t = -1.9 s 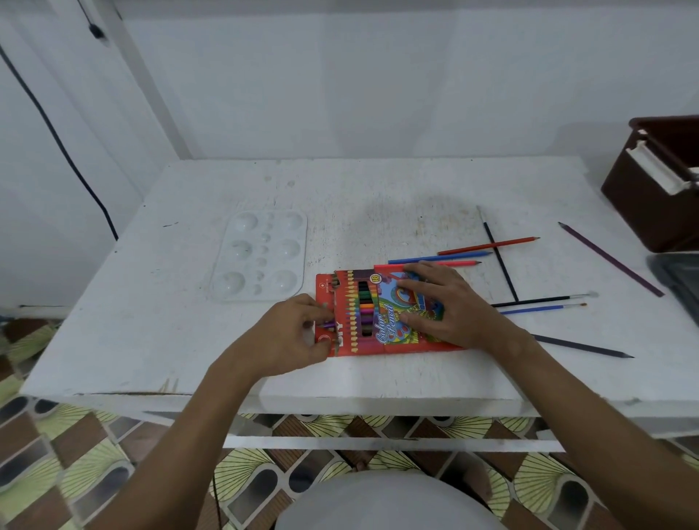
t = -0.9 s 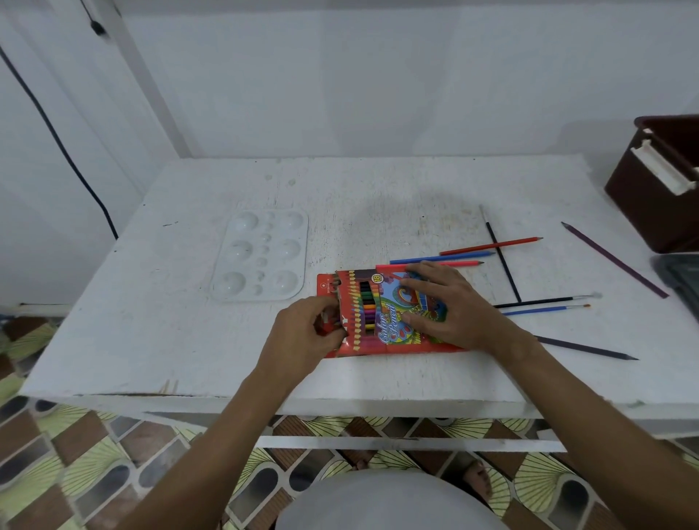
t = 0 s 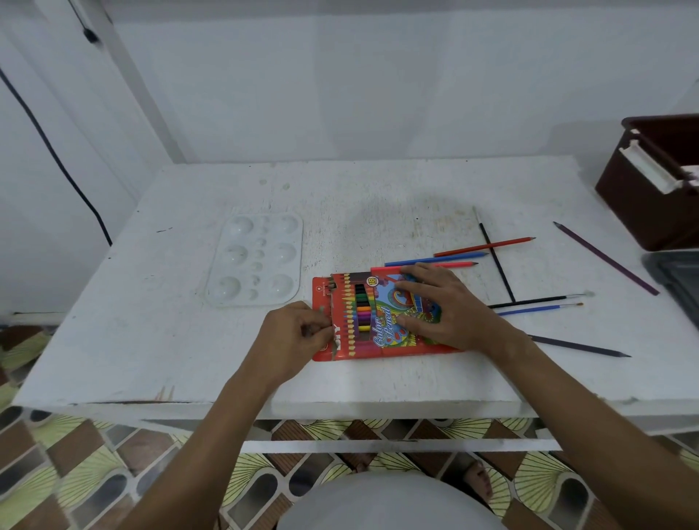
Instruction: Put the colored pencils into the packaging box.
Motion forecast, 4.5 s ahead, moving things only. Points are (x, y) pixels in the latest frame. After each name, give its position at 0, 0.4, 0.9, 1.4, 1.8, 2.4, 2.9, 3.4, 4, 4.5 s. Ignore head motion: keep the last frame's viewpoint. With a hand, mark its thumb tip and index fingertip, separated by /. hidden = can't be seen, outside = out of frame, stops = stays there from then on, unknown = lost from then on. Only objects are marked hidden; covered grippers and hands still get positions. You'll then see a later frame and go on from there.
blue and bright red pencil pair: (430, 263) (430, 263) (430, 263) (430, 263) (430, 263) (430, 266) (394, 263) (313, 294) (313, 320) (317, 328)
left hand: (333, 329)/(335, 322) (323, 300)/(323, 299) (324, 313)/(330, 293) (322, 330)/(332, 303) (323, 317)/(330, 308) (417, 263)/(411, 258) (366, 264)/(365, 256) (311, 308)/(310, 301) (292, 309)/(321, 280) (271, 329)/(297, 308)
right hand: (401, 318)/(395, 279) (401, 319)/(395, 279) (401, 319)/(395, 279) (401, 319)/(394, 280) (397, 320)/(394, 279) (433, 317)/(433, 280) (429, 316)/(429, 277) (390, 312)/(387, 279) stops

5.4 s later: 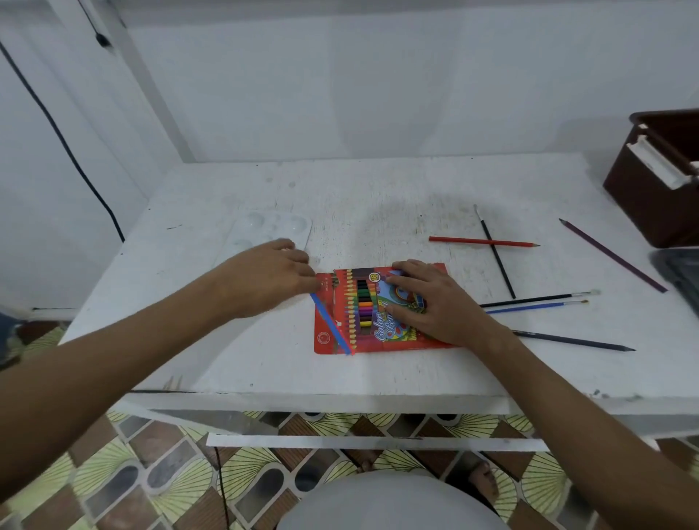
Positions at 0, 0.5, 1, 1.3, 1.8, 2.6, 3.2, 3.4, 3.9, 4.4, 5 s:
red colored pencil box: (387, 309) (387, 309) (386, 309) (386, 309) (387, 308) (387, 309) (387, 309) (388, 309) (387, 310) (386, 303) (370, 274)
blue and bright red pencil pair: (321, 307) (280, 325) (290, 323) (314, 330) (308, 339) (329, 335) hidden hidden hidden hidden hidden
left hand: (288, 300)/(311, 287) (251, 322)/(266, 315) (277, 333)/(290, 320) (316, 337)/(319, 320) (298, 346)/(300, 331) (338, 336)/(340, 324) (346, 338)/(331, 337) (346, 337)/(331, 335) (337, 338)/(343, 330) (325, 309)/(325, 304) (371, 270)/(343, 268)
right hand: (389, 306)/(386, 276) (390, 306)/(387, 276) (390, 307)/(387, 276) (389, 307)/(387, 275) (390, 306)/(388, 275) (390, 307)/(388, 275) (392, 306)/(388, 275) (390, 308)/(389, 277) (390, 307)/(390, 276) (386, 299)/(392, 269) (413, 276)/(402, 267)

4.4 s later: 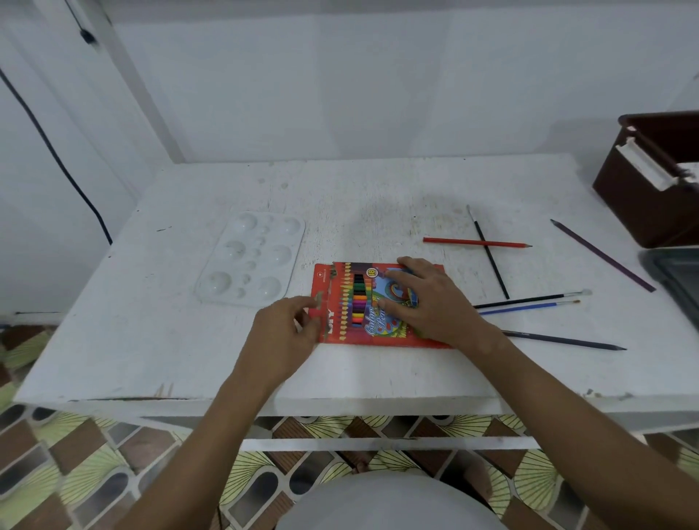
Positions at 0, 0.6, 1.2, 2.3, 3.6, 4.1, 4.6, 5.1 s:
red colored pencil box: (381, 305) (364, 276) (348, 275) (357, 273) (357, 268) stops
orange-red pencil: (477, 243) (477, 243) (477, 243) (477, 243) (432, 216) (427, 222) (421, 217) (410, 222)
dark purple pencil: (602, 255) (602, 255) (602, 255) (555, 201) (444, 216) (433, 221) (427, 216) (416, 221)
left hand: (319, 312)/(320, 307) (365, 271)/(337, 270) (377, 306)/(349, 241) (395, 276)/(361, 250) (395, 275)/(360, 243) (396, 273)/(362, 243) (396, 272)/(360, 244) (363, 252)/(333, 238)
right hand: (381, 301)/(387, 270) (408, 277)/(397, 269) (504, 258)/(500, 246) (591, 181)/(587, 180) (464, 213)/(454, 213) (457, 210)/(446, 210) (437, 211)/(427, 205) (425, 219)/(417, 208)

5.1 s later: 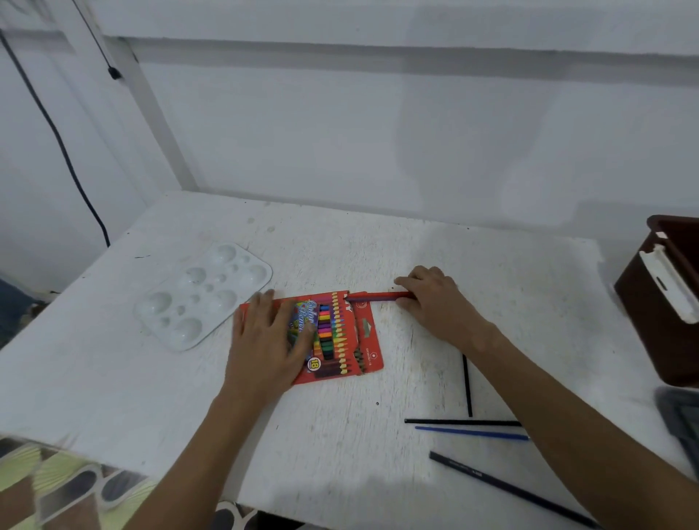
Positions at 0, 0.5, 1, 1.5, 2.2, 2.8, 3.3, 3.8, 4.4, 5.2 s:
red colored pencil box: (307, 340) (335, 336) (336, 337) (336, 337) (336, 337) (333, 336) (329, 335) (332, 339) (332, 337) (327, 362)
black pencil: (517, 492) (517, 492) (517, 492) (517, 492) (517, 492) (517, 492) (517, 492) (517, 492) (500, 467) (436, 345)
black paintbrush: (485, 422) (485, 422) (485, 422) (485, 422) (485, 422) (485, 422) (476, 410) (479, 399) (485, 407) (485, 407)
left hand: (312, 327)/(292, 301) (339, 324)/(314, 296) (339, 325)/(314, 296) (340, 326)/(314, 296) (338, 327)/(315, 294) (341, 334)/(320, 297) (341, 335)/(322, 302) (341, 334)/(321, 303) (342, 335)/(321, 302) (331, 360)/(320, 314)
right hand: (399, 295)/(395, 279) (381, 306)/(382, 297) (398, 304)/(397, 297) (382, 306)/(377, 297) (385, 306)/(381, 300) (454, 375)/(451, 362) (557, 425)/(536, 405) (548, 410)/(543, 399) (519, 480)/(513, 471) (454, 349)/(448, 344)

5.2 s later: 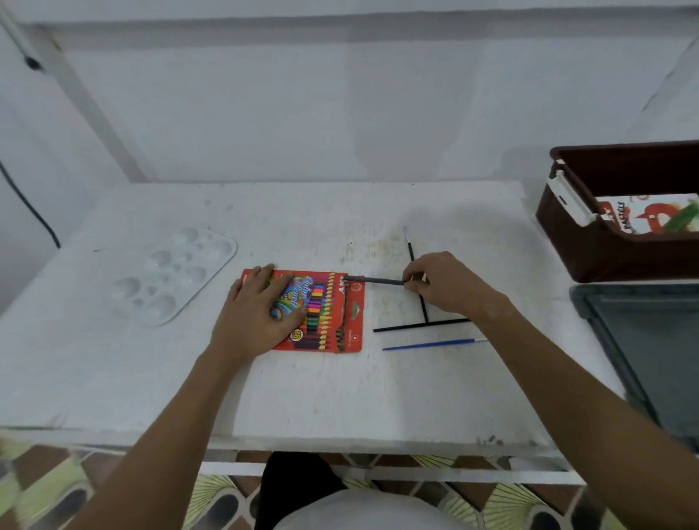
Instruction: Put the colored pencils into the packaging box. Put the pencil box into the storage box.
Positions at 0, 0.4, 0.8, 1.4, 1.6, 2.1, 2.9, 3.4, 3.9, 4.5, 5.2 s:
red colored pencil box: (299, 311) (299, 310) (300, 311) (299, 311) (298, 311) (297, 312) (294, 308) (309, 321) (295, 306) (295, 284) (512, 202)
black pencil: (393, 282) (375, 280) (352, 278) (363, 279) (353, 278) (353, 279) hidden hidden hidden hidden hidden
left hand: (303, 307)/(287, 273) (303, 306)/(288, 272) (303, 307)/(288, 272) (302, 305)/(287, 271) (302, 305)/(287, 272) (302, 305)/(286, 273) (303, 301)/(284, 272) (306, 297)/(261, 296) (286, 293)/(282, 292) (277, 230)/(287, 235) (450, 193)/(437, 169)
right hand: (408, 281)/(404, 279) (386, 278)/(382, 275) (353, 277)/(352, 271) (382, 277)/(379, 274) (362, 276)/(362, 274) (362, 276)/(364, 275) (350, 277)/(342, 274) (341, 303)/(352, 308) (327, 288)/(331, 271) (345, 273)/(340, 268) (593, 219)/(585, 207)

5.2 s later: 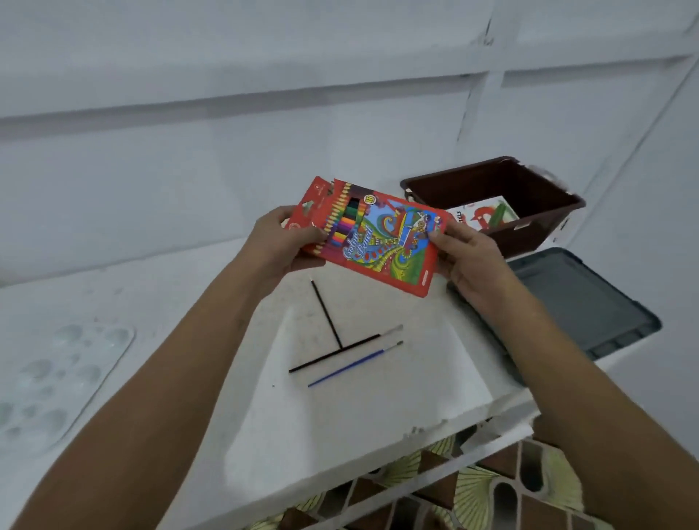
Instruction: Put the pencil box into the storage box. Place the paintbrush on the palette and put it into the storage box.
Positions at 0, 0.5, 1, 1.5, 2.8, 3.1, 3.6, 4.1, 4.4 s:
red colored pencil box: (369, 234) (503, 173) (494, 204) (496, 206) hidden hidden (472, 210) stops
white paint palette: (52, 385) hidden hidden hidden (78, 374) (138, 314) (256, 315) (251, 326) (250, 328)
left hand: (327, 234)/(313, 216) (464, 182)/(458, 175) (474, 213)/(454, 209) (455, 187)/(442, 181) (10, 424)/(0, 432) (66, 360)/(50, 354) (184, 345)/(198, 323) (203, 345)/(199, 332) (206, 343)/(193, 323)
right hand: (430, 232)/(425, 223) (539, 163)/(541, 148) (513, 209)/(511, 191) (490, 192)/(490, 174) (100, 337)/(123, 326) (188, 265)/(192, 285) (301, 301)/(304, 284) (295, 316)/(301, 293) (314, 303)/(323, 295)

